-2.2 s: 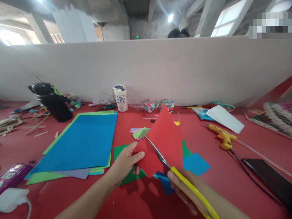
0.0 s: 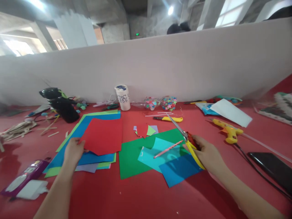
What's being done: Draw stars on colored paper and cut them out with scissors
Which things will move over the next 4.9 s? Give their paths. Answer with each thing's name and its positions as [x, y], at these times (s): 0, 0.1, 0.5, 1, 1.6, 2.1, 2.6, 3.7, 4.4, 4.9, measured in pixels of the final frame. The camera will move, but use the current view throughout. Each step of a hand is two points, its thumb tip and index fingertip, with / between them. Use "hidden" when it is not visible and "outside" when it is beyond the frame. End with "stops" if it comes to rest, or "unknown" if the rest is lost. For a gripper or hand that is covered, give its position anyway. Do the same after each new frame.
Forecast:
red and yellow scissors: [187, 139] [185, 141] [187, 134] [197, 136] [200, 140] stops
pink pencil: [169, 149] [169, 149] [169, 149] [169, 149] [164, 151] [183, 167] [174, 157] [180, 153] [178, 148] [179, 151]
blue paper strip: [180, 169] [180, 169] [180, 169] [185, 165] [173, 164] [169, 166] [175, 154] [171, 151] [168, 150] [171, 152]
turquoise paper piece: [157, 155] [157, 155] [157, 155] [157, 155] [157, 155] [157, 150] [158, 161] [149, 160] stops
right hand: [184, 143]/[186, 142] [183, 145]/[184, 142] [191, 143]/[190, 137] [203, 141]/[202, 139] [177, 146]/[173, 145] [171, 160]/[165, 157] [166, 161]/[163, 147] [165, 157]/[164, 158] [162, 156]/[163, 158] [163, 158]/[164, 161]

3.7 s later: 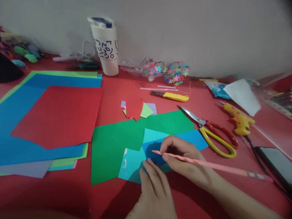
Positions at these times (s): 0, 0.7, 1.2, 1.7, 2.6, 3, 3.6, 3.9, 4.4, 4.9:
pink pencil: [208, 164] [203, 154] [205, 160] [203, 161] [202, 160] [203, 162] [210, 164] [212, 164] [212, 168] [210, 168]
blue paper strip: [176, 145] [170, 142] [175, 147] stops
left hand: [160, 186]/[159, 167] [157, 187]/[155, 169] [158, 190]/[155, 169] [161, 191]/[154, 168] [160, 193]/[154, 170] [159, 192]/[154, 170] [164, 194]/[155, 171] [169, 196]/[155, 170] [165, 195]/[155, 170] [164, 195]/[155, 169]
right hand: [165, 153]/[164, 155] [161, 152]/[162, 155] [163, 155]/[163, 160] [160, 157]/[161, 165] [158, 150]/[160, 157] [159, 148]/[160, 155] [162, 152]/[165, 159] [165, 155]/[168, 162] [165, 155]/[167, 163] [160, 155]/[163, 163]

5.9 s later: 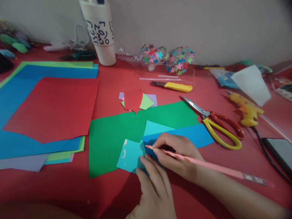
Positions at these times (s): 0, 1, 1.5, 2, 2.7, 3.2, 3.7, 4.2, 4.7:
pink pencil: [206, 164] [221, 165] [221, 167] [217, 174] [212, 143] [220, 151] [218, 157] [222, 169] [220, 165]
blue paper strip: [177, 138] [177, 138] [177, 138] [177, 138] [177, 138] [178, 141] [179, 142] [182, 142] [182, 142]
turquoise paper piece: [139, 150] [139, 150] [139, 150] [139, 150] [139, 150] [140, 149] [148, 160] stops
left hand: [168, 187]/[156, 161] [163, 186]/[155, 162] [164, 186]/[155, 162] [165, 186]/[158, 162] [164, 185]/[156, 163] [155, 175]/[155, 163] [148, 152]/[154, 142] [147, 152]/[159, 141] [147, 152]/[159, 141]
right hand: [155, 148]/[155, 154] [165, 143]/[168, 152] [165, 144]/[168, 153] [161, 151]/[162, 161] [165, 135]/[166, 145] [165, 142]/[168, 143] [171, 148]/[170, 149] [170, 155]/[171, 163] [169, 155]/[171, 164]

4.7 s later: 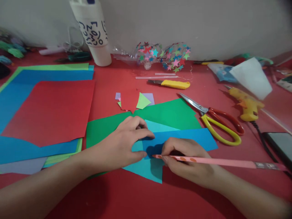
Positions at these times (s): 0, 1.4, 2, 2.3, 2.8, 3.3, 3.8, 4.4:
pink pencil: [217, 162] [222, 168] [221, 169] [217, 171] [220, 172] [224, 169] [223, 173] [222, 176]

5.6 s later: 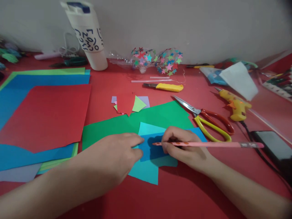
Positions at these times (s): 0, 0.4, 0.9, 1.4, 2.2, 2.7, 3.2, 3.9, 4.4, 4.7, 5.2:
pink pencil: [208, 144] [209, 142] [210, 145] [209, 144] [217, 146] [222, 146] [216, 150] [207, 153] [217, 153] [221, 150] [222, 154]
right hand: [165, 143]/[167, 149] [167, 142]/[169, 148] [166, 142]/[169, 149] [164, 136]/[167, 143] [170, 140]/[173, 146] [172, 142]/[177, 148] [168, 142]/[173, 149] [161, 143]/[166, 150] [167, 140]/[171, 147] [171, 139]/[173, 145] [170, 141]/[174, 147]

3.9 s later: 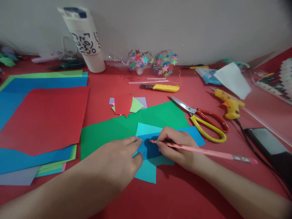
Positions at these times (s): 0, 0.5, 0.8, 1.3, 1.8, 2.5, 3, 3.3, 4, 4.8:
pink pencil: [202, 151] [211, 150] [214, 148] [216, 151] [212, 157] [204, 136] [213, 156] [211, 155] [212, 155] [218, 158]
left hand: [130, 165]/[141, 157] [128, 166]/[141, 158] [127, 166]/[139, 159] [127, 166]/[140, 159] [128, 166]/[141, 157] [128, 166]/[144, 157] [136, 172]/[146, 158] stops
right hand: [158, 142]/[163, 149] [164, 140]/[168, 146] [167, 139]/[170, 144] [167, 140]/[171, 146] [163, 145]/[168, 152] [164, 136]/[167, 139] [168, 151]/[171, 158] [167, 151]/[170, 159] [167, 147]/[170, 154] [168, 149]/[173, 156]

